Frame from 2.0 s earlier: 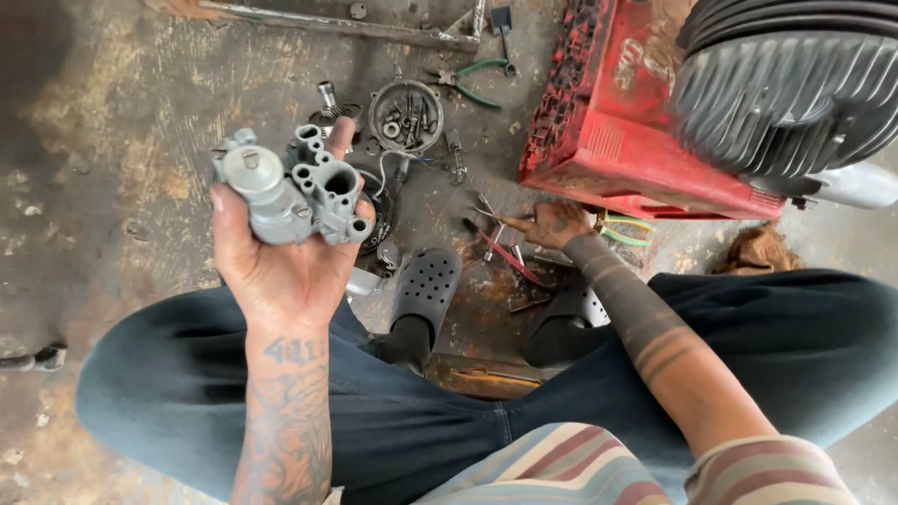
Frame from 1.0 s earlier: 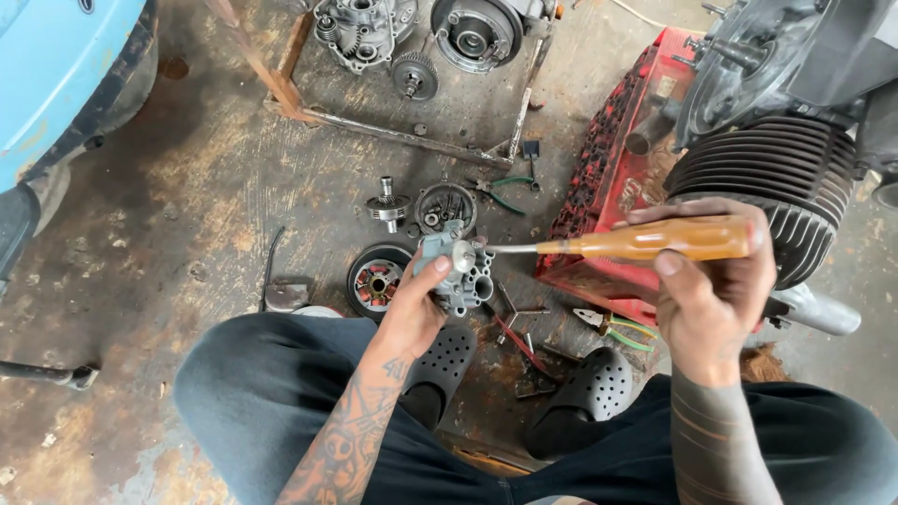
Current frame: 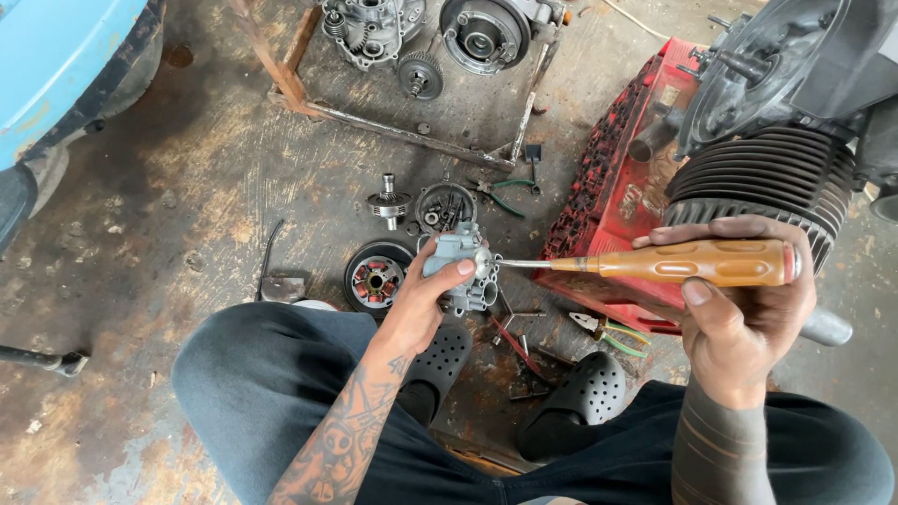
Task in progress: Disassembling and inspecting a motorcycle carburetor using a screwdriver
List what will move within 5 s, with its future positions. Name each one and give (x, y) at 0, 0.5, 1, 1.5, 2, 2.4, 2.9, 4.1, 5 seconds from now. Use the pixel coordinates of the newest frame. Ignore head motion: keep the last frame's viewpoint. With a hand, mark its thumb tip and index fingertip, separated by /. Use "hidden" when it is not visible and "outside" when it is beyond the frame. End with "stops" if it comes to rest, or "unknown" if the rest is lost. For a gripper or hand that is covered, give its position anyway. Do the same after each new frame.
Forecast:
orange-handled screwdriver: (652, 264) (657, 271) (658, 271) (653, 271) (637, 265) (631, 251) (632, 251) (629, 251) (623, 258)
left hand: (464, 269)/(469, 238) (462, 267)/(458, 237) (461, 268)/(452, 238) (459, 266)/(461, 239) (456, 258)/(438, 240) (455, 254)/(442, 236) (458, 256)/(440, 239) (463, 261)/(455, 233) (455, 257)/(435, 235)
right hand: (692, 292)/(735, 236) (689, 299)/(733, 244) (692, 299)/(734, 242) (685, 303)/(744, 238) (661, 275)/(751, 216) (692, 270)/(745, 186) (696, 258)/(751, 184) (721, 243)/(718, 190) (692, 249)/(711, 201)

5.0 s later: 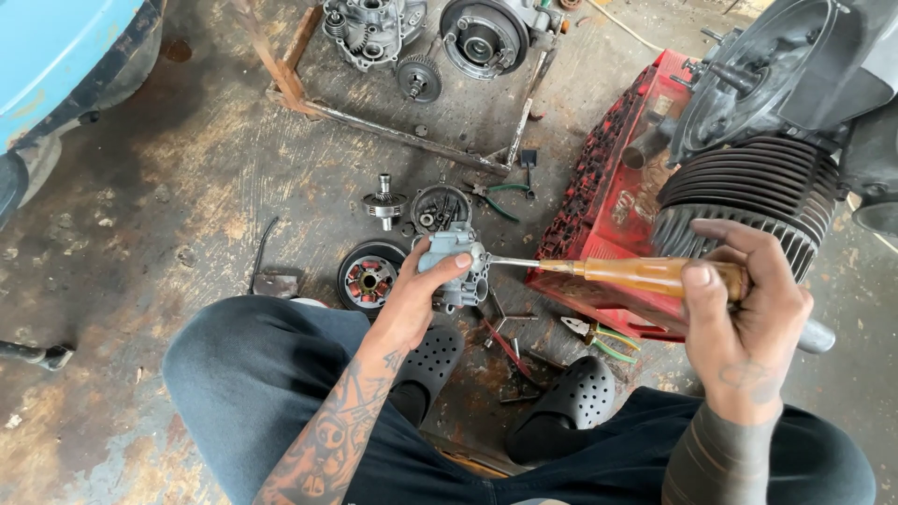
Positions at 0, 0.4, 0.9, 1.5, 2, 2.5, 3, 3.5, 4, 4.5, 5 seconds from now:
left hand: (457, 262)/(435, 241) (458, 262)/(438, 240) (459, 262)/(439, 238) (459, 259)/(443, 236) (457, 261)/(439, 237) (461, 261)/(454, 235) (461, 261)/(454, 236) (459, 261)/(443, 237) (457, 261)/(448, 238) (457, 261)/(440, 237) (460, 259)/(441, 238)
right hand: (692, 267)/(711, 223) (700, 263)/(726, 236) (689, 269)/(708, 232) (684, 300)/(706, 228) (681, 275)/(708, 214) (687, 293)/(723, 202) (684, 282)/(721, 204) (681, 287)/(734, 193) (674, 296)/(732, 183) (673, 293)/(714, 193) (685, 294)/(715, 192)

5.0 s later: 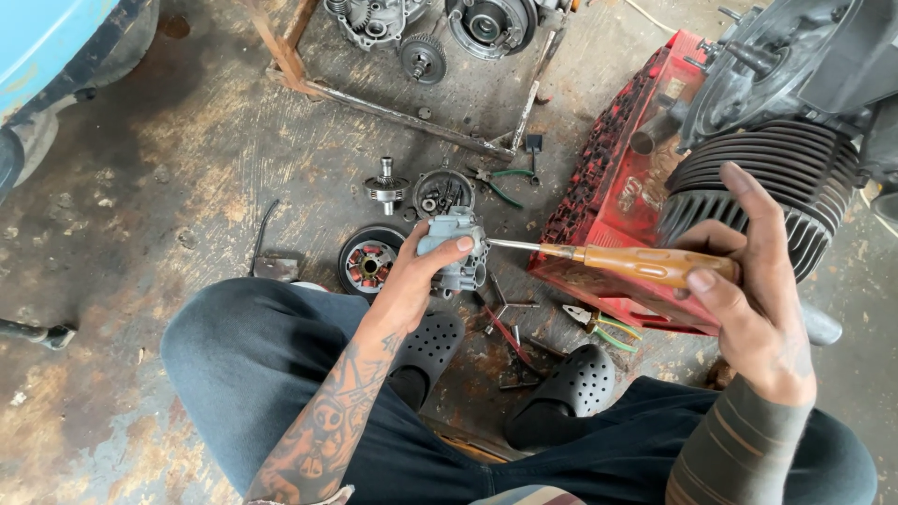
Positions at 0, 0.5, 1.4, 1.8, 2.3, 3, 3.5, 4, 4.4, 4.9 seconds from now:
orange-handled screwdriver: (617, 260) (619, 261) (623, 254) (617, 252) (619, 251) (623, 250) (623, 239) (618, 237) stops
right hand: (690, 280)/(724, 173) (702, 289)/(727, 169) (700, 242)/(694, 207) (676, 285)/(686, 203) (679, 264)/(691, 201) (683, 247)/(693, 206) (688, 260)/(708, 185) (682, 260)/(707, 177) (686, 244)/(707, 174) (687, 276)/(707, 165)

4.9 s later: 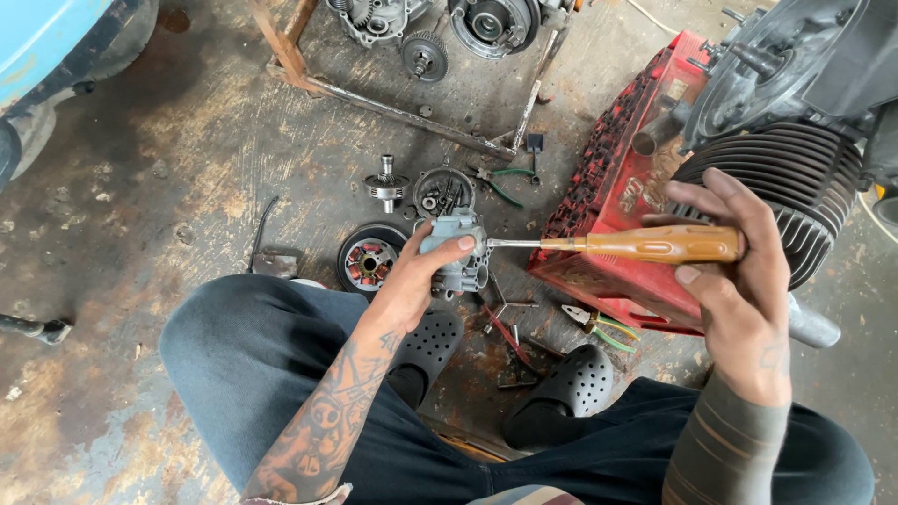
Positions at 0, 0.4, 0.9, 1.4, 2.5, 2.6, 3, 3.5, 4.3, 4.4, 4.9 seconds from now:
grey metal carburetor: (456, 252) (454, 254) (453, 254) (452, 253) (448, 250) (444, 247) (431, 242) (424, 239) (422, 241) (423, 241) (425, 247)
orange-handled screwdriver: (622, 244) (617, 246) (615, 247) (615, 248) (610, 253) (607, 251) (593, 261) (563, 284) (560, 296) (560, 297) (563, 307)
left hand: (462, 242)/(438, 225) (458, 244)/(439, 227) (458, 246)/(444, 225) (456, 245)/(437, 225) (445, 238)/(448, 217) (433, 228)/(446, 217) (431, 221)/(435, 211) (422, 215)/(426, 205) (443, 219)/(430, 209) (444, 222)/(430, 211) (438, 234)/(431, 219)
right hand: (690, 285)/(713, 178) (676, 275)/(694, 188) (676, 261)/(681, 205) (674, 261)/(672, 232) (673, 256)/(667, 237) (667, 263)/(672, 223) (626, 293)/(647, 250) (595, 310)/(585, 266) (577, 318)/(568, 292) (580, 319)/(566, 293) (587, 334)/(574, 298)

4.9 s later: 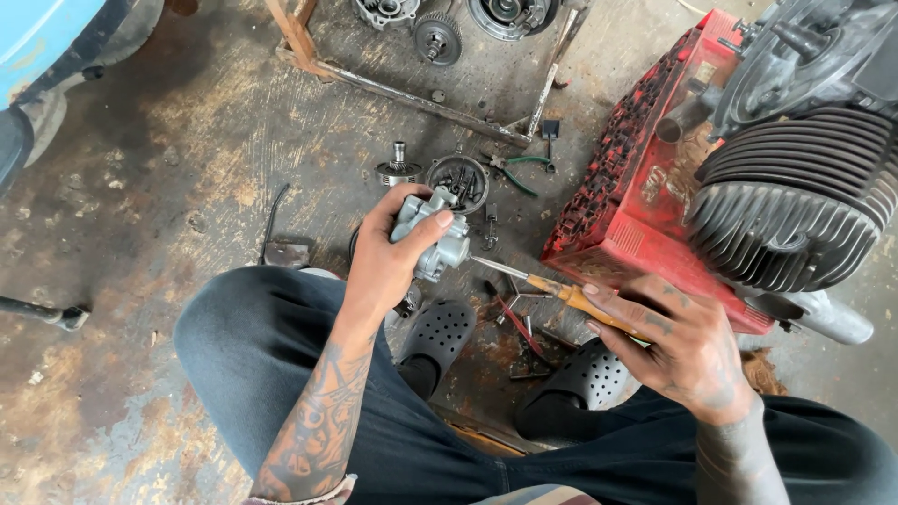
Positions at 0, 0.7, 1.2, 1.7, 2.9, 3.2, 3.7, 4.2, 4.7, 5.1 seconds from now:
grey metal carburetor: (431, 234) (432, 240) (433, 239) (432, 239) (431, 246) (449, 246) (419, 231) (413, 233) (416, 238) (419, 241)
orange-handled screwdriver: (575, 297) (571, 304) (574, 287) (568, 295) (561, 305) (573, 297) (542, 302) (540, 332) (546, 333) (547, 334)
left hand: (444, 221)/(437, 204) (451, 234)/(440, 209) (441, 215)/(444, 205) (459, 214)/(444, 207) (470, 227)/(453, 220) (443, 214)/(458, 212) (381, 179)/(420, 204) (382, 185)/(416, 207) (385, 193)/(419, 221) (390, 196)/(419, 225)
right hand: (599, 325)/(587, 289) (596, 337)/(585, 298) (598, 315)/(596, 276) (588, 313)/(581, 287) (575, 335)/(575, 302) (590, 333)/(597, 298) (539, 308)/(550, 299) (549, 337)/(547, 317) (550, 343)/(549, 321) (552, 347)/(553, 327)

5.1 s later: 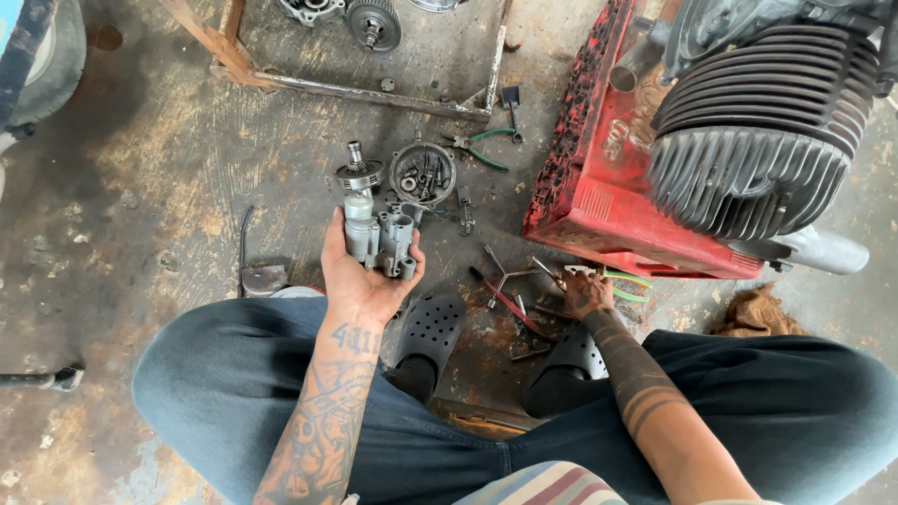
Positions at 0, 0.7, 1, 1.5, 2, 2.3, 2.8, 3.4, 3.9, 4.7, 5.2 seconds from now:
grey metal carburetor: (379, 236) (417, 238) (454, 235) (514, 230) (524, 221) (514, 234) (484, 259) (471, 249) (476, 247) (459, 238) (444, 228)
left hand: (333, 197)/(376, 218) (397, 197)/(414, 212) (463, 208)/(440, 203) (481, 237)/(474, 198) (492, 220)/(500, 209) (459, 216)/(512, 210) (452, 227)/(490, 209) (443, 221)/(484, 189) (453, 220)/(485, 191) (446, 217)/(454, 180) (426, 209)/(428, 177)
right hand: (568, 296)/(565, 275) (482, 243)/(486, 228) (475, 229)/(465, 210) (545, 195)/(518, 203) (548, 204)/(525, 184) (527, 252)/(514, 195) (488, 301)/(483, 226) (503, 278)/(497, 234) (507, 267)/(498, 228) (498, 254)/(485, 213) (493, 244)/(474, 215)

